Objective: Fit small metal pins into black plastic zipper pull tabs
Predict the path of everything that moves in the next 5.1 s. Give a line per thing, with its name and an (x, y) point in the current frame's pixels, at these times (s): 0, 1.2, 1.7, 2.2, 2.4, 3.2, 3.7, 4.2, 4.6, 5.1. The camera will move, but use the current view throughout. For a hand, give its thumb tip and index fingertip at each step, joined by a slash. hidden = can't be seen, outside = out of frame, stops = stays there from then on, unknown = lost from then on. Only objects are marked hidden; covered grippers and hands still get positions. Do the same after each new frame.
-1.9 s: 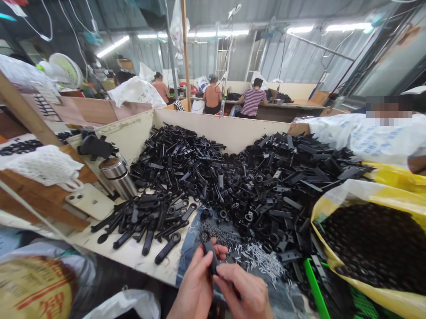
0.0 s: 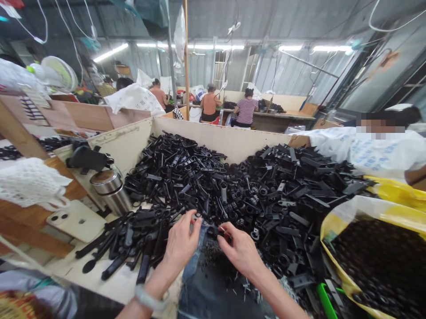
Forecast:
black plastic pull tab with ring end: (194, 222) outside outside outside outside outside outside outside outside (195, 285)
small black plastic ring insert: (222, 232) (251, 316) outside outside outside (221, 315) (215, 317) outside outside hidden
left hand: (198, 219)/(198, 211) (244, 304)/outside outside/(231, 315) outside/(231, 318) outside outside/(225, 304) outside outside outside (203, 282)/(203, 282)
right hand: (221, 235)/(218, 231) outside/(246, 305) outside outside outside (224, 318)/(213, 304) (220, 307)/(212, 306) outside/(211, 309) outside/(209, 316) (218, 272)/(215, 278)

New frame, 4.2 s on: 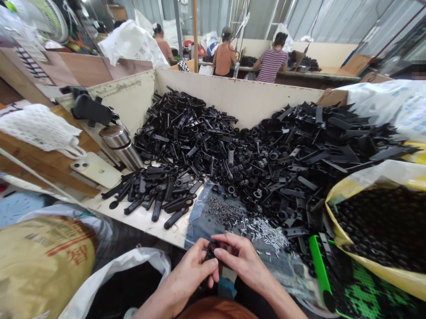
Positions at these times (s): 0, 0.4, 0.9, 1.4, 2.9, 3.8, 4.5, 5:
black plastic pull tab with ring end: (210, 253) (209, 254) (198, 224) (208, 228) (206, 240) (221, 245) (221, 243) (221, 241)
small dark metal spring: hidden hidden (214, 215) (225, 217) (221, 240) (226, 241) (224, 245) hidden
left hand: (222, 257)/(217, 253) (218, 258)/(217, 255) (204, 223)/(204, 223) (211, 227)/(211, 232) (222, 235)/(217, 243) (229, 259)/(225, 239) (224, 257)/(225, 240) (222, 259)/(222, 237)
right hand: (215, 249)/(210, 240) (214, 251)/(208, 244) (218, 217)/(215, 221) (226, 215)/(225, 221) (225, 241)/(221, 243) (232, 242)/(226, 241) (229, 245)/(223, 248) (228, 239)/(228, 248)

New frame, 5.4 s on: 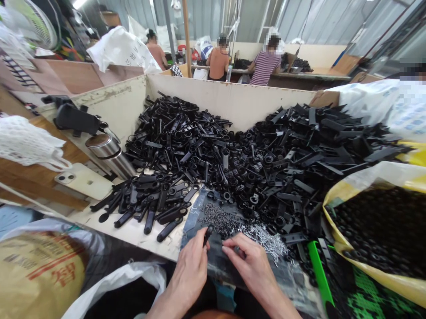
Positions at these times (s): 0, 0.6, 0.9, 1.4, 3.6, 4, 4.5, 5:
black plastic pull tab with ring end: (206, 237) (202, 248) (193, 239) (186, 221) hidden hidden hidden (242, 255)
small silver metal pin: (222, 244) (220, 246) (207, 237) (198, 218) hidden hidden hidden hidden
left hand: (206, 249)/(209, 231) (216, 241)/(214, 251) (205, 233)/(205, 243) (194, 212)/(193, 224) unknown
right hand: (226, 246)/(223, 250) (221, 245)/(221, 248) (207, 237)/(208, 240) (200, 221)/(196, 219) unknown

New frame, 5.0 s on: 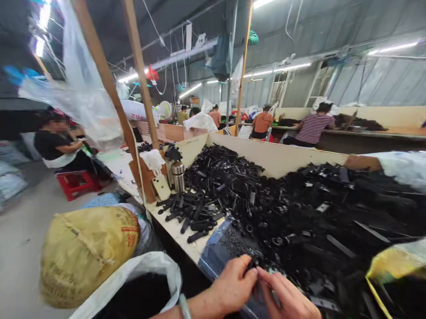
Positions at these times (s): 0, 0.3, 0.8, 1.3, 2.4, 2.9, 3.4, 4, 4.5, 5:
black plastic pull tab with ring end: (251, 265) (251, 268) (226, 268) (225, 266) (224, 268) (222, 252) (227, 247) (231, 241) (233, 246) (236, 255)
flat black plastic cover plate: hidden hidden hidden hidden hidden hidden (308, 231) (237, 249) (233, 249) (236, 259)
left hand: (258, 275)/(254, 278) (260, 266)/(258, 278) (230, 264)/(234, 274) (228, 262)/(233, 275) (231, 261)/(230, 271) (227, 248)/(228, 261) unknown
right hand: (265, 283)/(256, 271) (273, 285)/(261, 269) (243, 274)/(233, 268) (239, 274)/(230, 277) (232, 279)/(228, 275) (292, 256)/(285, 253) (307, 237)/(302, 240) (241, 250)/(240, 248) (236, 247)/(235, 252) (240, 250)/(243, 254)

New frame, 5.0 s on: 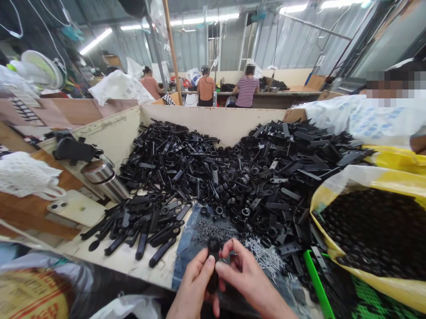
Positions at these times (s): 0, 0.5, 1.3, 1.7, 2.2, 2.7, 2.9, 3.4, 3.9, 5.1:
black plastic pull tab with ring end: (213, 264) (222, 266) (224, 252) (225, 258) (228, 259) (222, 272) (222, 289) (216, 313) (218, 314) hidden
flat black plastic cover plate: (214, 269) (221, 270) (221, 256) (222, 262) (226, 263) (220, 276) (220, 292) (215, 317) (217, 318) hidden
left hand: (215, 254)/(214, 247) (224, 266)/(225, 255) (225, 255)/(226, 259) (224, 261)/(225, 256) (228, 268)/(221, 245) (222, 289)/(226, 254) (218, 300)/(222, 268) outside/(213, 313) (225, 317)/outside unknown
right hand: (216, 259)/(220, 257) (221, 255)/(224, 268) (226, 246)/(224, 246) (221, 253)/(218, 258) (225, 265)/(225, 267) (221, 275)/(223, 283) (221, 290)/(219, 288) (220, 299)/(209, 293) (221, 259)/(215, 260) (212, 266)/(199, 257)

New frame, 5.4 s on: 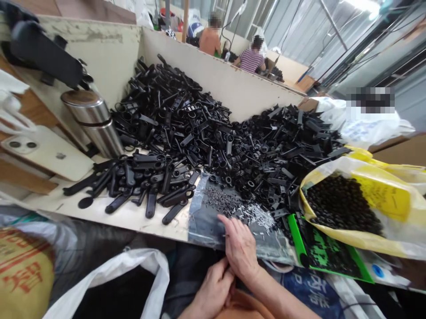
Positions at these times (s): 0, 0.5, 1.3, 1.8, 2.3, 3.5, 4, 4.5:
left hand: (236, 259)/(238, 272) (234, 261)/(239, 263) (237, 267)/(242, 273) (238, 269)/(244, 270) (240, 274)/(248, 275) (241, 260)/(246, 263) (235, 263)/(242, 260) (237, 257)/(241, 251)
right hand: (228, 226)/(216, 215) (238, 215)/(231, 206) (246, 221)/(241, 211) (251, 220)/(246, 213) (230, 220)/(221, 210) (229, 220)/(218, 213) (223, 224)/(210, 213) (222, 223)/(207, 214)

